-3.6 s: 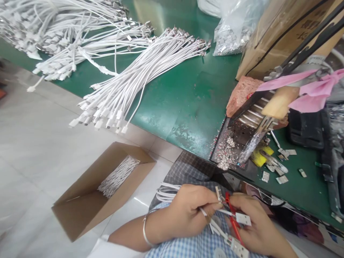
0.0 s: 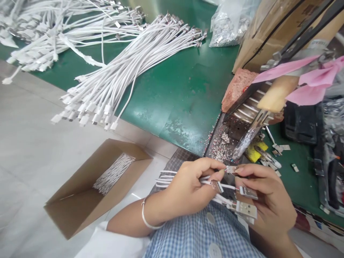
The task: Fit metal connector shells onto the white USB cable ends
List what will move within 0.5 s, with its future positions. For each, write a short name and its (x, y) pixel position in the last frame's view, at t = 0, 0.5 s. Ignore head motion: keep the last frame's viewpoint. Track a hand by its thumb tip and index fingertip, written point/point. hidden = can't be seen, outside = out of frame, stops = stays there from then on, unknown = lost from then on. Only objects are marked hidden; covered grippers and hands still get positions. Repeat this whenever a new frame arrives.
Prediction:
right hand: (236, 184)/(239, 185) (237, 177)/(240, 178)

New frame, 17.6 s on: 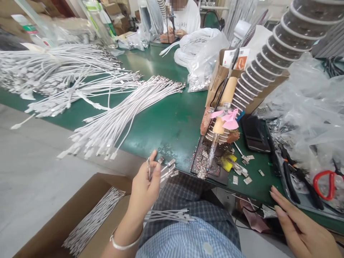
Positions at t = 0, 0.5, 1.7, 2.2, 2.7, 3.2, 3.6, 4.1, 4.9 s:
small bunch of white USB cables: (162, 173) (161, 175) (197, 233) (201, 237) (203, 227) (199, 210) (199, 203) (199, 195) (199, 192)
thin solder wire: (249, 203) (249, 203) hidden (213, 217) (214, 217) (212, 199) (209, 188) (210, 184) (209, 180)
left hand: (161, 165)/(158, 172) (157, 164)/(156, 172) (201, 224)/(202, 226) (209, 230)/(207, 230) (205, 216)/(207, 227) (200, 197)/(203, 208) (202, 191)/(202, 200) (202, 186)/(200, 195) (202, 181)/(201, 190)

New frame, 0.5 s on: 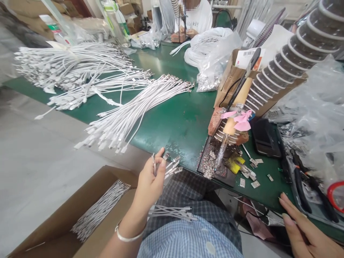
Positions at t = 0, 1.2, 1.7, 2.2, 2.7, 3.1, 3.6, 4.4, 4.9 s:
small bunch of white USB cables: (168, 171) (201, 230) (204, 234) (207, 225) (205, 208) (205, 201) (204, 193) (205, 190) (206, 187)
thin solder wire: (252, 206) hidden (219, 216) (220, 216) (219, 198) (217, 187) (218, 183) (217, 179) (217, 175)
left hand: (165, 160)/(163, 168) (205, 222)/(206, 224) (213, 228)/(211, 228) (209, 214)/(211, 225) (206, 195)/(208, 206) (207, 189)/(207, 198) (208, 184)/(206, 193) (208, 179)/(207, 188) (209, 177)/(208, 186)

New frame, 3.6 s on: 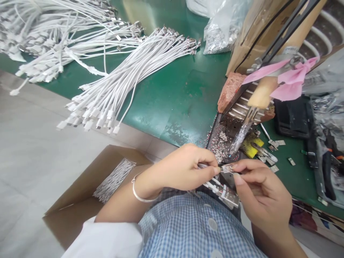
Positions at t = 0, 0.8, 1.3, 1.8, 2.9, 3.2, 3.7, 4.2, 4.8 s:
small bunch of white USB cables: (211, 179) (212, 176) stops
thin solder wire: (232, 173) (232, 169) (233, 165) (232, 164) (232, 165) (233, 166) (232, 171) (232, 165) (232, 165)
left hand: (216, 170)/(213, 180) (216, 165)/(215, 175) (218, 163)/(216, 173) (219, 162)/(215, 173) (219, 161)/(214, 171) (218, 162)/(216, 172) (213, 161)/(213, 173) (219, 163)/(215, 170) (220, 162)/(217, 171)
right hand: (235, 178)/(239, 185) (235, 173)/(239, 180) (236, 169)/(241, 176) (235, 167)/(240, 174) (236, 169)/(241, 176) (237, 170)/(242, 177) (233, 175)/(236, 180) (234, 170)/(238, 177) (236, 168)/(239, 174)

